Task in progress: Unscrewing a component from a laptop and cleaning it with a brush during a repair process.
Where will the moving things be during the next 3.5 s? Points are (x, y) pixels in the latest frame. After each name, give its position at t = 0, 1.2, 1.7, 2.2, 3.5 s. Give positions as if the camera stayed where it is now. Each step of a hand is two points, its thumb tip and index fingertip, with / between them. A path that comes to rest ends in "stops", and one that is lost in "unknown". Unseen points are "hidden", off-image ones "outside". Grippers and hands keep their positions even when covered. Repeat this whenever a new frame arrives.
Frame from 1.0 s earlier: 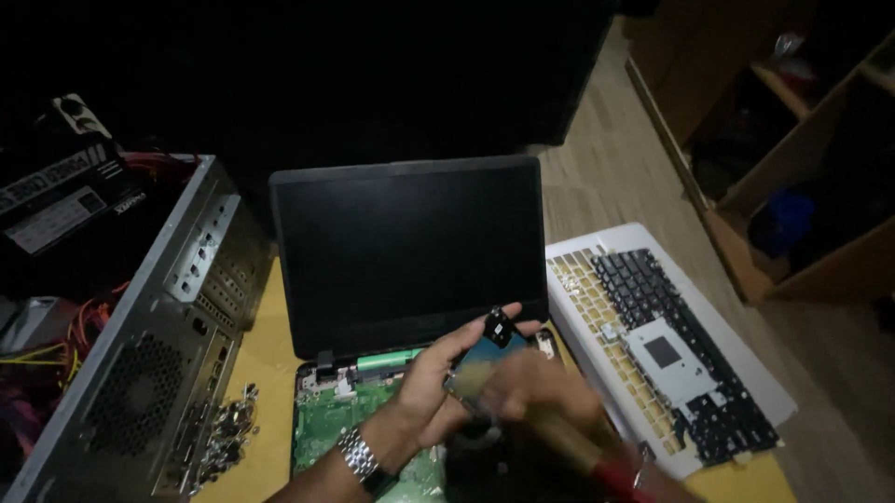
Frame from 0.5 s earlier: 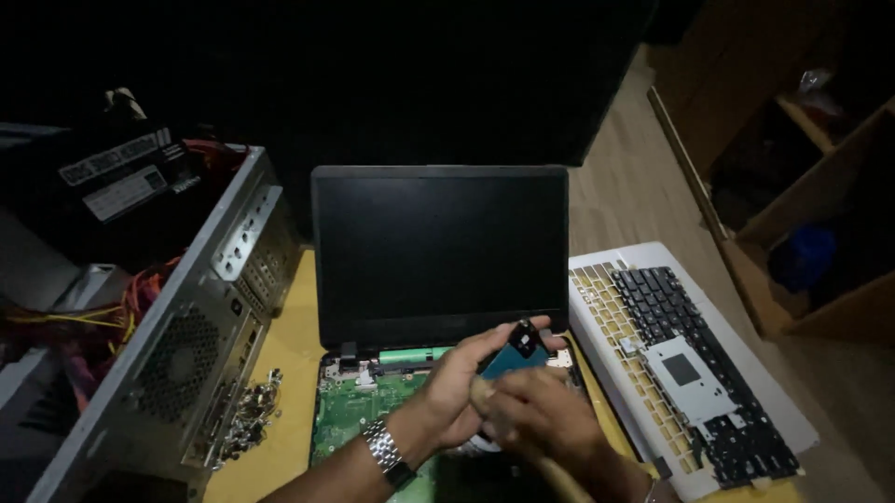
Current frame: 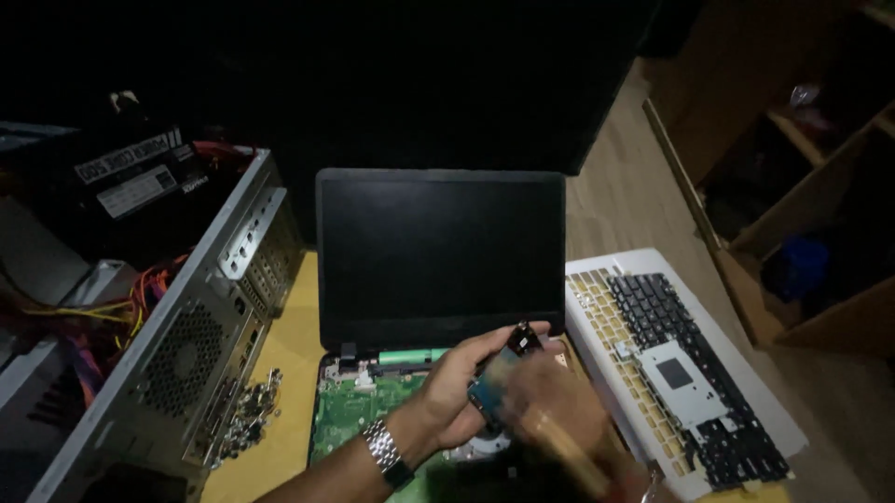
hard drive with blue circuit board: (502, 372) (498, 356) (474, 358) (469, 359) (486, 372)
wooden brush with red tip: (557, 436) (555, 459) (552, 459) (548, 456) (562, 421)
left hand: (509, 325)/(547, 328) (479, 313)/(501, 300) (433, 295)/(455, 306) (421, 296)/(445, 306) (466, 312)/(498, 321)
right hand: (522, 399)/(511, 375) (522, 409)/(507, 390) (508, 415)/(500, 384) (512, 388)/(499, 378) (501, 409)/(498, 402)

